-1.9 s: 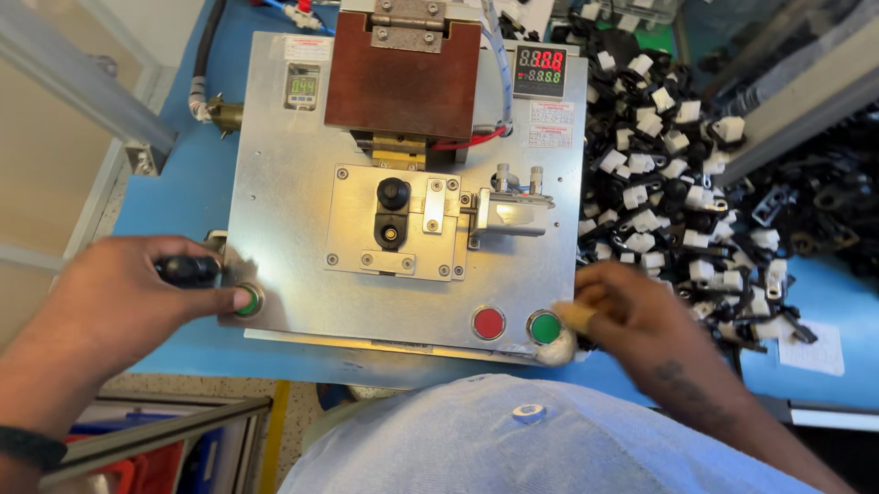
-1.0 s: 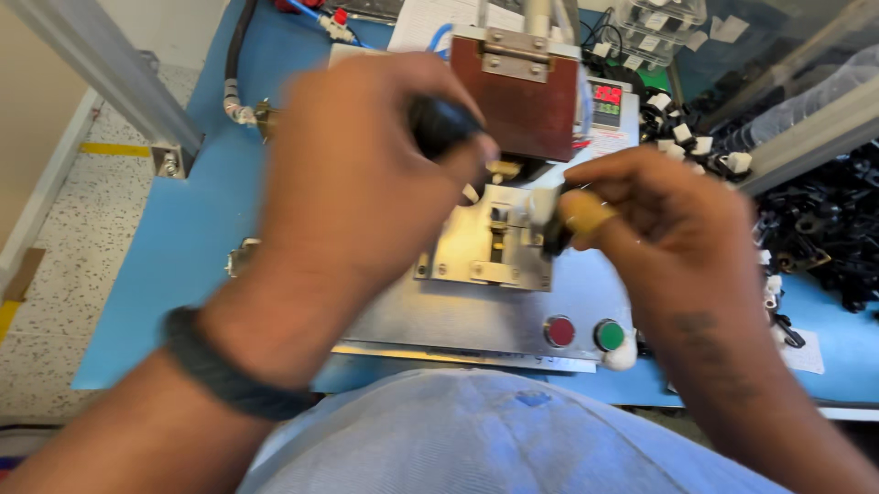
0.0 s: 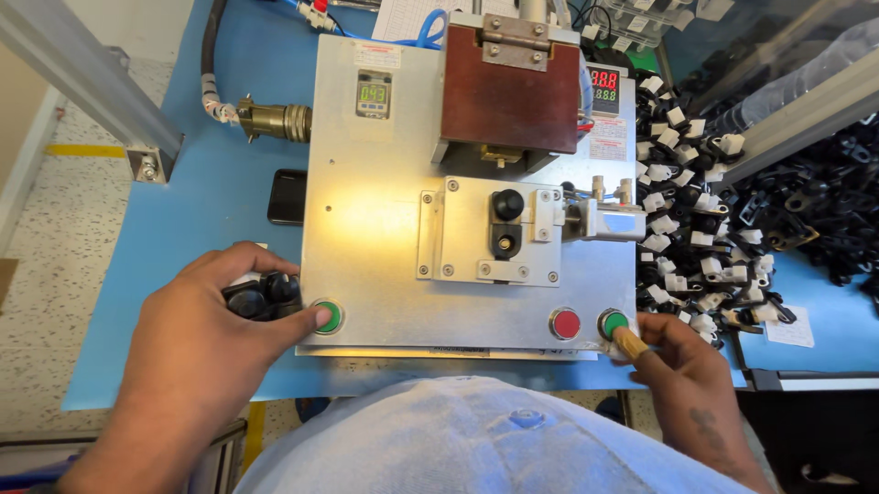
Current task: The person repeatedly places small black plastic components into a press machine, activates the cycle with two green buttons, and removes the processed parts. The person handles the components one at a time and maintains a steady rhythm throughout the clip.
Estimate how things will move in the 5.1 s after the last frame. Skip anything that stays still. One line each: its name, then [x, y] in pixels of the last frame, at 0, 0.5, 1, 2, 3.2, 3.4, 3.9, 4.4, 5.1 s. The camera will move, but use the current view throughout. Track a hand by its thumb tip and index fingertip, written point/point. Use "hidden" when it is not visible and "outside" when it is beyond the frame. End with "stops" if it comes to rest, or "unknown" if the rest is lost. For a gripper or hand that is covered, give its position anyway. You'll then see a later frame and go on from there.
black plastic part with white clip: [507, 224] [507, 224] [499, 221] [521, 238] [502, 226] stops
left hand: [324, 315]/[287, 277] [322, 307]/[288, 295] outside [229, 317]/[225, 282] [334, 314]/[326, 305] [335, 314]/[330, 301] [347, 315]/[337, 301] [344, 324]/[334, 304] [505, 237]/[487, 194]
right hand: [619, 335]/[613, 324] [632, 294]/[647, 256] [490, 253]/[493, 225] [515, 225]/[516, 217] [607, 321]/[612, 304] [612, 330]/[606, 304] [618, 319]/[614, 307] [611, 323]/[604, 310] [678, 234]/[663, 215]

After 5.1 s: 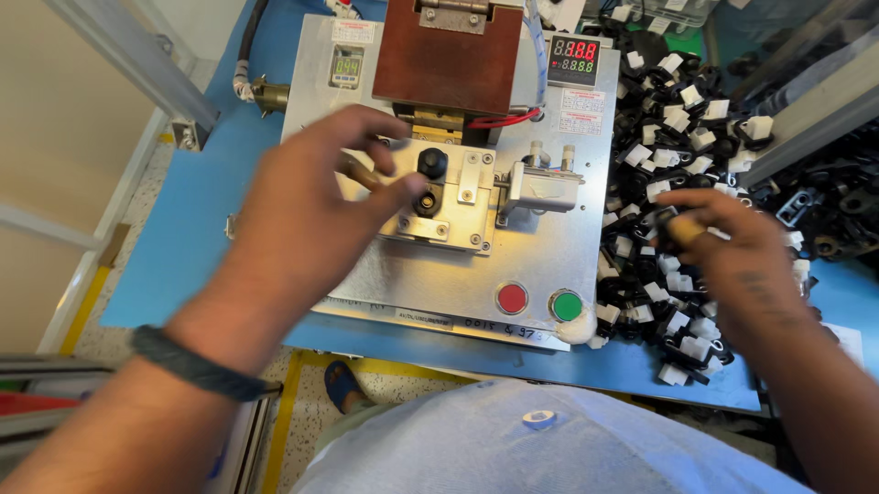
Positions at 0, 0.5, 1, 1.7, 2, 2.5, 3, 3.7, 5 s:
black plastic part with white clip: [430, 181] [264, 124] [241, 253] [251, 251] [252, 255] [259, 254] [264, 252] [259, 251] [286, 195]
black plastic part with white clip: [669, 226] [477, 186] [453, 180] [447, 190] [447, 190] [448, 180] [444, 183] [427, 183] [427, 183]
left hand: [416, 187]/[399, 141] [246, 107]/[229, 97] [256, 248]/[270, 242] [291, 266]/[284, 262] [294, 273]/[291, 253] [284, 275]/[283, 232] [276, 284]/[279, 228] [283, 258]/[285, 252] [350, 208]/[328, 171]
right hand: [669, 224]/[655, 202] [438, 180]/[440, 150] [401, 165]/[399, 132] [571, 317]/[577, 304] [560, 251]/[589, 202] [381, 189]/[381, 165] [403, 157]/[401, 156] [469, 186]/[469, 168] [721, 230]/[741, 201]

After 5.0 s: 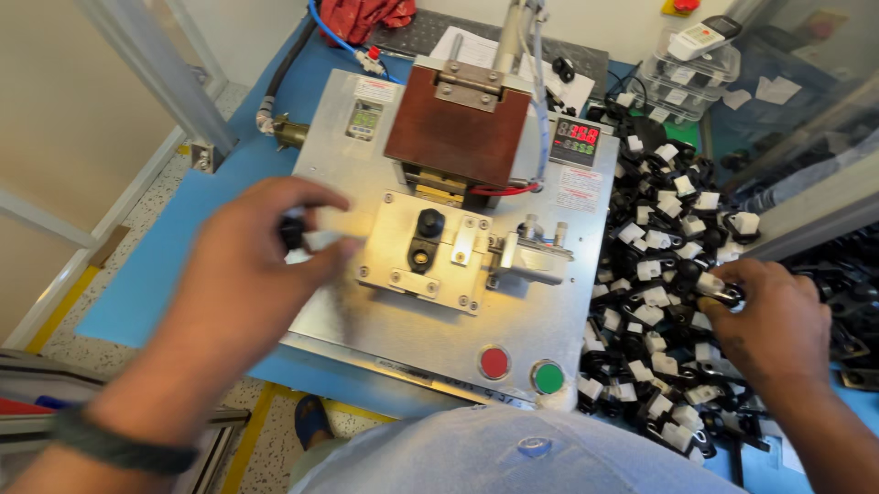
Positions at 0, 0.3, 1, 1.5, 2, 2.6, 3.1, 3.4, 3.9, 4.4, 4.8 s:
black plastic part with white clip: [291, 232] [386, 218] [150, 222] [179, 248] [224, 280] [224, 291] [226, 273] [220, 277] [222, 278] [217, 274] [215, 276]
black plastic part with white clip: [426, 240] [432, 235] [221, 235] [225, 257] [254, 285] [254, 296] [254, 278] [248, 279] [245, 282] [240, 277] [237, 275]
black plastic part with white clip: [721, 290] [733, 274] [431, 221] [513, 260] [489, 274] [418, 234] [425, 226] [416, 226] [428, 236] [435, 235] [423, 231]
left hand: [350, 252]/[335, 214] [435, 242]/[426, 200] [214, 224]/[213, 213] [208, 238]/[215, 238] [278, 301]/[280, 290] [286, 306]/[284, 293] [280, 298]/[278, 286] [281, 298]/[275, 287] [289, 294]/[272, 287] [277, 295]/[263, 291] [285, 289]/[274, 283]
right hand: [706, 301]/[727, 275] [758, 273]/[741, 249] [428, 218]/[433, 191] [514, 279]/[519, 237] [497, 288]/[498, 250] [415, 232]/[406, 195] [424, 233]/[412, 190] [420, 234]/[417, 179] [436, 254]/[438, 191] [429, 271]/[436, 185] [446, 268]/[452, 176]

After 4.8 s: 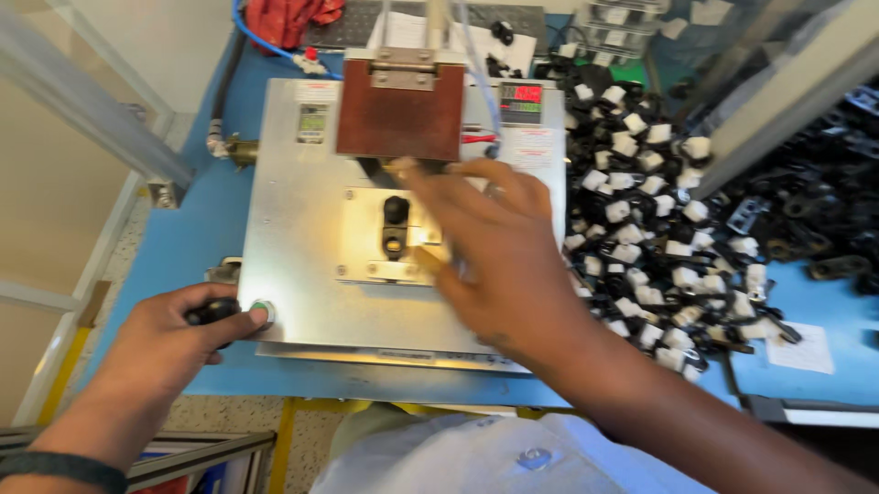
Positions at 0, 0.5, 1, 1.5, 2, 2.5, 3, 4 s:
black plastic part with white clip: [199, 314] [198, 313] [197, 313] [190, 307] [177, 304] [199, 306] [211, 288] [208, 277]
black plastic part with white clip: [222, 309] [220, 308] [220, 309] [214, 301] [208, 297] [228, 303] [230, 291] [239, 270]
left hand: [273, 313]/[261, 309] [281, 317]/[265, 308] [252, 312]/[260, 305] [241, 300]/[255, 299] [232, 287]/[236, 297] [257, 308]/[261, 306] [267, 311]/[262, 300] [284, 269]/[271, 270]
right hand: [426, 259]/[413, 169] [547, 340]/[556, 319] [494, 302]/[518, 264] [360, 241]/[346, 216] [376, 222]/[353, 196] [399, 201]/[380, 193] [554, 337]/[563, 324] [551, 306]/[551, 270]

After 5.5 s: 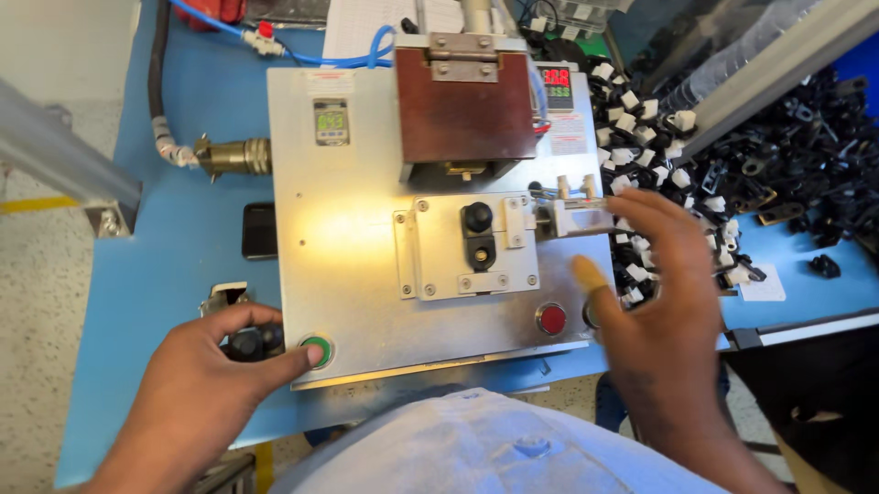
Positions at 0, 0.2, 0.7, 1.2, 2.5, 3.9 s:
black plastic part with white clip: [247, 343] [248, 345] [237, 352] [191, 342] [254, 343] [260, 340]
left hand: [314, 357]/[289, 345] [319, 348]/[287, 335] [308, 351]/[285, 344] [252, 324]/[251, 322] [317, 350]/[287, 346] [318, 356]/[290, 346]
right hand: [575, 270]/[613, 206] [602, 307]/[600, 287] [606, 293]/[623, 251] [464, 253]/[466, 230] [590, 264]/[605, 230] [596, 319]/[587, 307]

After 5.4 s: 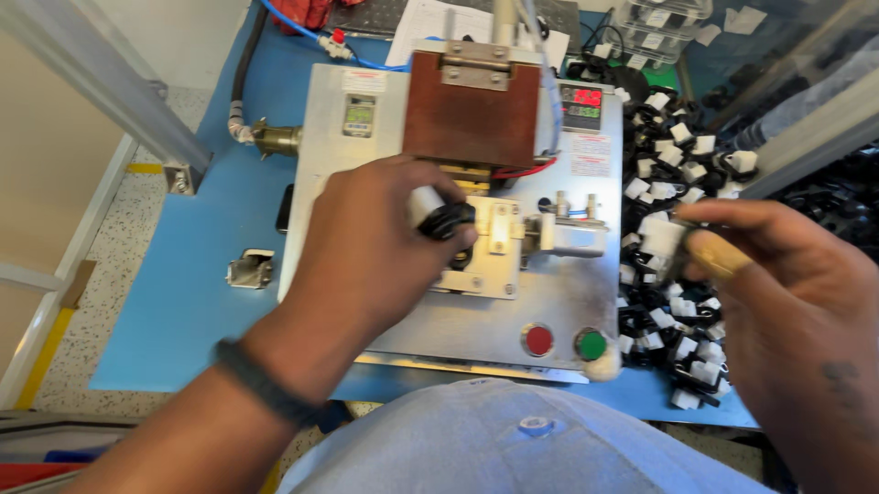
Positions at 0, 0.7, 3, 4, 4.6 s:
black plastic part with white clip: [437, 215] [229, 292] hidden hidden hidden
black plastic part with white clip: [463, 236] [273, 289] hidden hidden hidden
black plastic part with white clip: [669, 247] [439, 236] [446, 240] stops
left hand: [483, 230]/[462, 195] [281, 295]/[272, 280] outside [304, 319]/[301, 307] [304, 318]/[299, 311]
right hand: [707, 251]/[691, 223] [434, 218]/[430, 190] [454, 238]/[441, 232] [581, 351]/[600, 336] [577, 340]/[581, 334]

